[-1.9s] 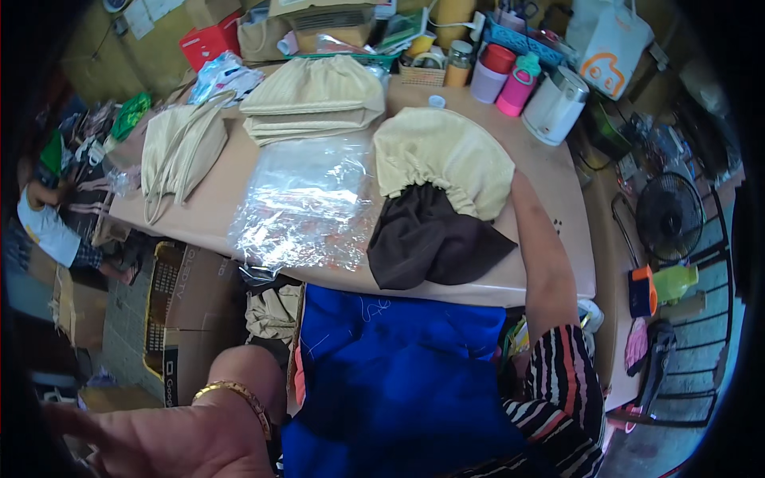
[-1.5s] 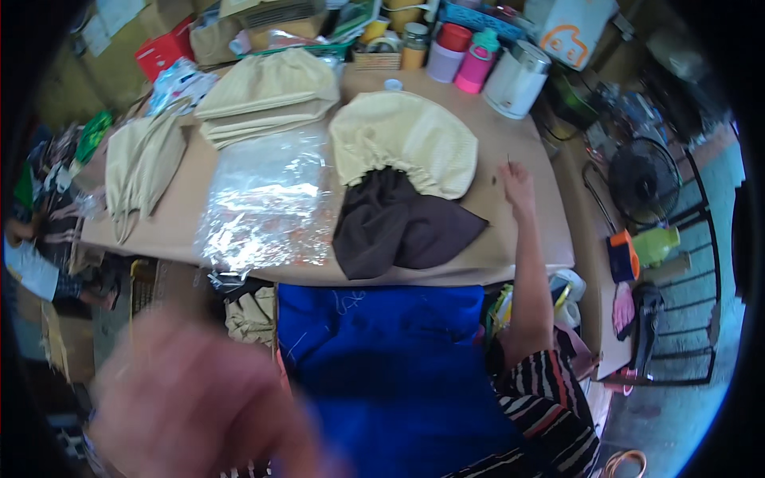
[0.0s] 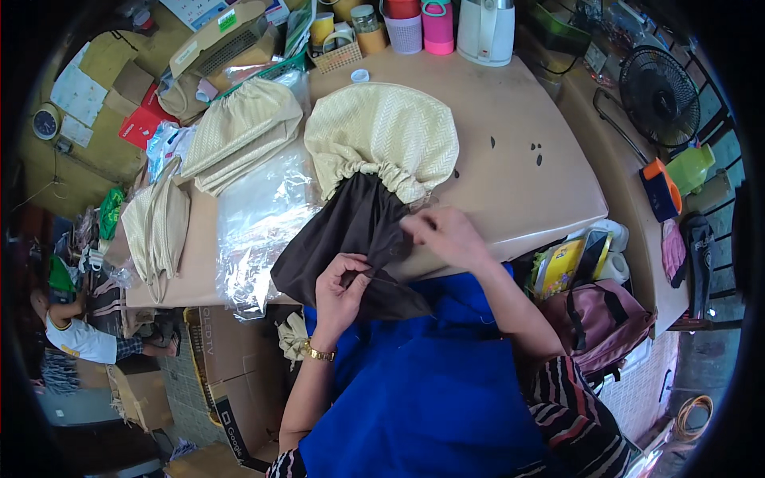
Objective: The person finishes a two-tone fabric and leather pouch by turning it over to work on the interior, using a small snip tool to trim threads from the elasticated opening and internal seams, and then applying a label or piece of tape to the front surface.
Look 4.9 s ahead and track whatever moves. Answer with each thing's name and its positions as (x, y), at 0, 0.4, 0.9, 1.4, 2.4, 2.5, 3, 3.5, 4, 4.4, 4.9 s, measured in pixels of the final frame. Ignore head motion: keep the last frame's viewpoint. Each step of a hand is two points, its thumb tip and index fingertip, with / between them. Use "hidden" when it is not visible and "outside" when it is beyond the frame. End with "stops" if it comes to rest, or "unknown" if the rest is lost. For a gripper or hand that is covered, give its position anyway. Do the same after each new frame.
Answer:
small black thread snips: (423, 222) (401, 238) (455, 268) (417, 242) (408, 312) (401, 264) (366, 275) (371, 274) (401, 245) (380, 267) (368, 271)
left hand: (370, 271)/(365, 270) (408, 268)/(382, 243) (384, 267)/(373, 254) (362, 256)/(366, 252) (370, 263)/(369, 257) (354, 259)/(363, 264) (343, 262)/(354, 272) (347, 266)/(359, 274) (355, 273)/(353, 279) (370, 274)/(370, 266) (350, 264)/(360, 267)
right hand: (404, 229)/(418, 232) (381, 255)/(401, 258) (435, 288)/(437, 286) (410, 250)/(413, 223) (388, 319)/(395, 314) (394, 293)/(399, 277) (387, 279)/(384, 261) (391, 273)/(396, 260) (385, 260)/(395, 240) (377, 278)/(386, 267) (387, 280)/(386, 260)

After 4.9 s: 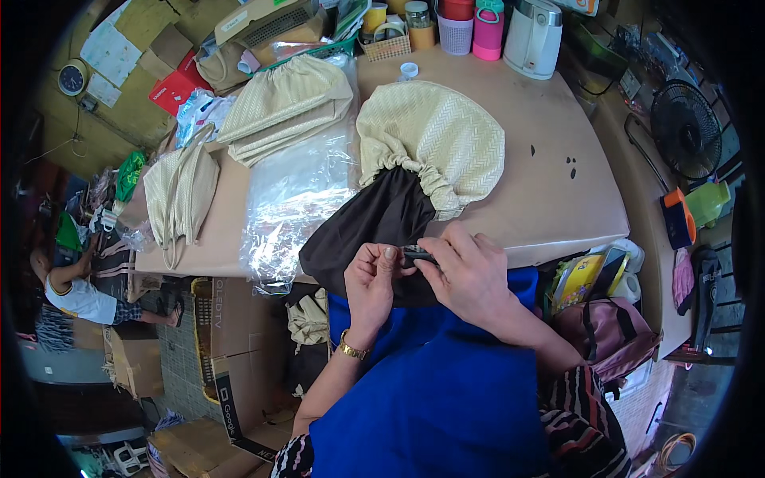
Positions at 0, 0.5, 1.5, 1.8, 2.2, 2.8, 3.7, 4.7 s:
cream woven pouch with dark brown lining: (410, 182) (409, 184) (410, 188) (413, 187) (427, 187) (419, 205) (415, 196) (388, 195)
small black thread snips: (418, 253) (422, 256) (418, 265) (493, 194) (535, 151) (511, 130) (527, 122) (392, 216)
left hand: (391, 248)/(398, 252) (397, 254)/(403, 257) (403, 273)/(408, 276) (355, 253)/(337, 250) (416, 320)/(403, 307) (311, 276)/(310, 268) (352, 241)/(361, 217) (355, 260)/(357, 244)
right hand: (427, 267)/(430, 247) (433, 267)/(437, 256) (435, 276)/(430, 261) (434, 281)/(437, 265) (524, 154)/(532, 143) (531, 231)/(535, 230) (527, 129)/(522, 120) (367, 219)/(373, 220)

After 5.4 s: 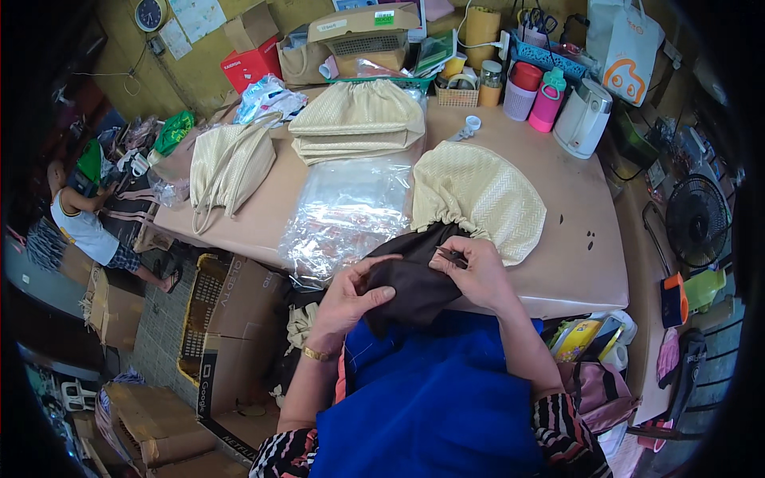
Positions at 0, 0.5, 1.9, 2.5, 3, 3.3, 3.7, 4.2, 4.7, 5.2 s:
small black thread snips: (452, 257) (444, 269) (461, 249) (449, 262) (435, 260) (425, 259) (452, 256) (478, 247) (464, 258) (465, 249)
left hand: (397, 291)/(398, 258) (401, 269)/(395, 263) (320, 235)/(337, 248) (408, 248)/(411, 247) (389, 237)/(394, 253) (395, 238)/(398, 255) (367, 231)/(385, 247) (333, 219)/(341, 230) (416, 258)/(417, 250) (397, 255)/(399, 267)
right hand: (431, 266)/(439, 259) (445, 272)/(440, 260) (437, 253)/(448, 259) (436, 265)/(447, 263) (432, 271)/(444, 242) (431, 272)/(447, 261) (433, 258)/(447, 254) (452, 250)/(459, 265) (446, 258)/(455, 260) (449, 253)/(458, 251)

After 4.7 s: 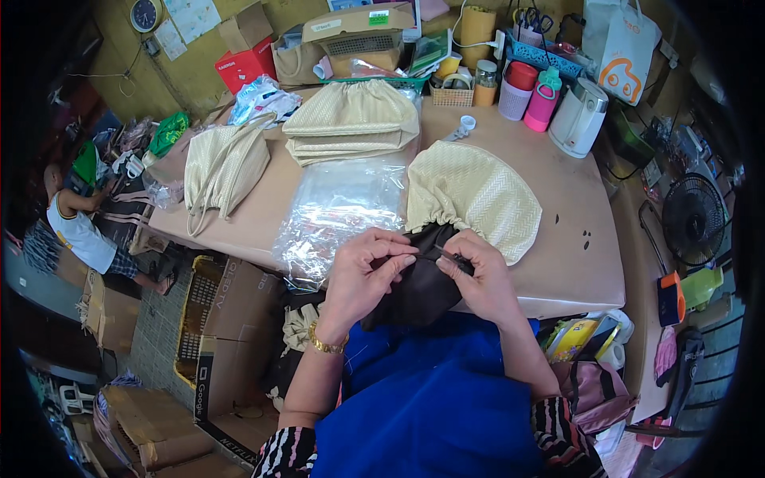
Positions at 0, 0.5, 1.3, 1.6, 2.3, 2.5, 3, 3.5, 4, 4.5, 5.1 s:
small black thread snips: (458, 261) (459, 250) (454, 257) (409, 264) (437, 272) (438, 265) (430, 267) (455, 247) (396, 254) (411, 259) (436, 245)
left hand: (410, 260)/(411, 252) (390, 257)/(393, 269) (398, 276)/(397, 266) (403, 275)/(399, 271) (390, 279)/(381, 286) (396, 280)/(394, 267) (389, 260)/(386, 243) (356, 249)/(369, 262) (368, 248)/(374, 258) (364, 253)/(374, 267) (394, 272)/(383, 260)
right hand: (440, 259)/(449, 262) (443, 255)/(452, 252) (439, 260)/(444, 247) (417, 265)/(414, 254) (420, 267)/(423, 260) (414, 270)/(423, 267) (414, 271)/(426, 265) (435, 249)/(438, 234) (414, 269)/(411, 247) (412, 263)/(413, 240) (411, 250)/(419, 242)

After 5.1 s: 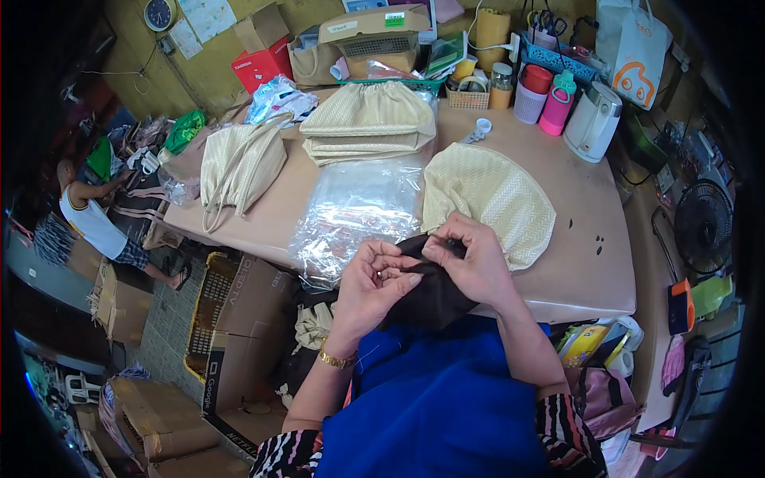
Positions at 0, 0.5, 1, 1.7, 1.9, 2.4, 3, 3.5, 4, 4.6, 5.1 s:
cream woven pouch with dark brown lining: (466, 222) (463, 228) (461, 228) (459, 225) (462, 227) (460, 228) (462, 245) (465, 244) (482, 230) (491, 232) (497, 225)
small black thread snips: (452, 246) (449, 260) (446, 262) (430, 257) (417, 272) (411, 275) (568, 196) stops
left hand: (410, 272)/(399, 260) (418, 277)/(405, 246) (407, 271)/(409, 271) (387, 254)/(397, 272) (389, 254)/(396, 272) (390, 254)/(396, 271) (351, 340)/(342, 333) (352, 298)/(352, 306) (396, 287)/(390, 282) (416, 310)/(419, 298) (493, 233)/(489, 219)
right hand: (427, 251)/(435, 243) (433, 271)/(439, 261) (439, 267)/(442, 256) (442, 269)/(448, 244) (434, 281)/(440, 262) (432, 282)/(447, 272) (562, 198)/(569, 192) (508, 241)/(511, 236) (503, 224)/(518, 207) (573, 305)/(579, 276) (481, 324)/(489, 309)

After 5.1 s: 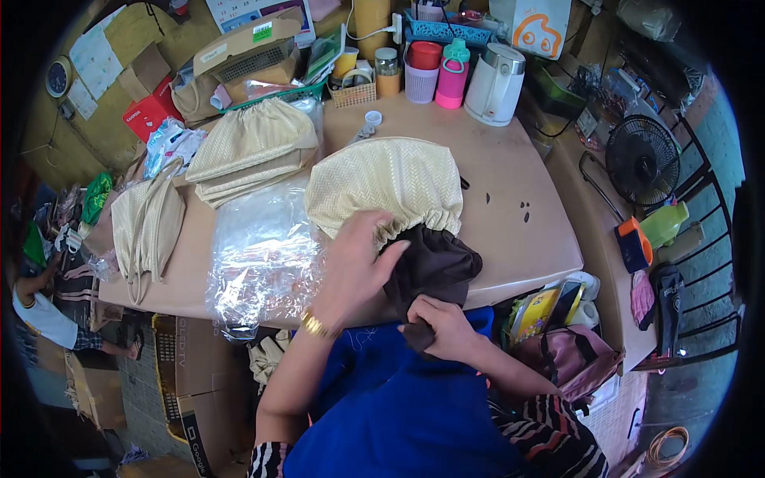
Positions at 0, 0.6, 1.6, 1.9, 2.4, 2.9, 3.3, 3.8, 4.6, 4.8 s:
cream woven pouch with dark brown lining: (400, 225) (443, 166) (380, 204) (369, 205) (389, 215) (377, 200) (369, 209) (385, 232) (373, 210) (371, 215)
small black thread snips: (464, 183) (464, 183) (464, 183) (464, 183) (464, 183) (464, 183) (464, 183) (464, 183) (464, 183) (448, 162)
left hand: (394, 240)/(384, 226) (381, 146)/(393, 130) (362, 209)/(391, 181) (324, 184)/(353, 141) (336, 220)/(380, 183) (383, 284)/(407, 255) (381, 256)/(413, 226) (435, 328)/(451, 308) (388, 285)/(411, 269) (369, 303)/(385, 291)
right hand: (412, 331)/(415, 315) (512, 128)/(492, 111) (345, 220)/(347, 216) (361, 237)/(364, 234) (372, 230)/(355, 218) (364, 233)/(349, 214) (385, 265)/(376, 255) (378, 251)/(377, 242) (463, 177)/(469, 167) (447, 169)/(454, 157)

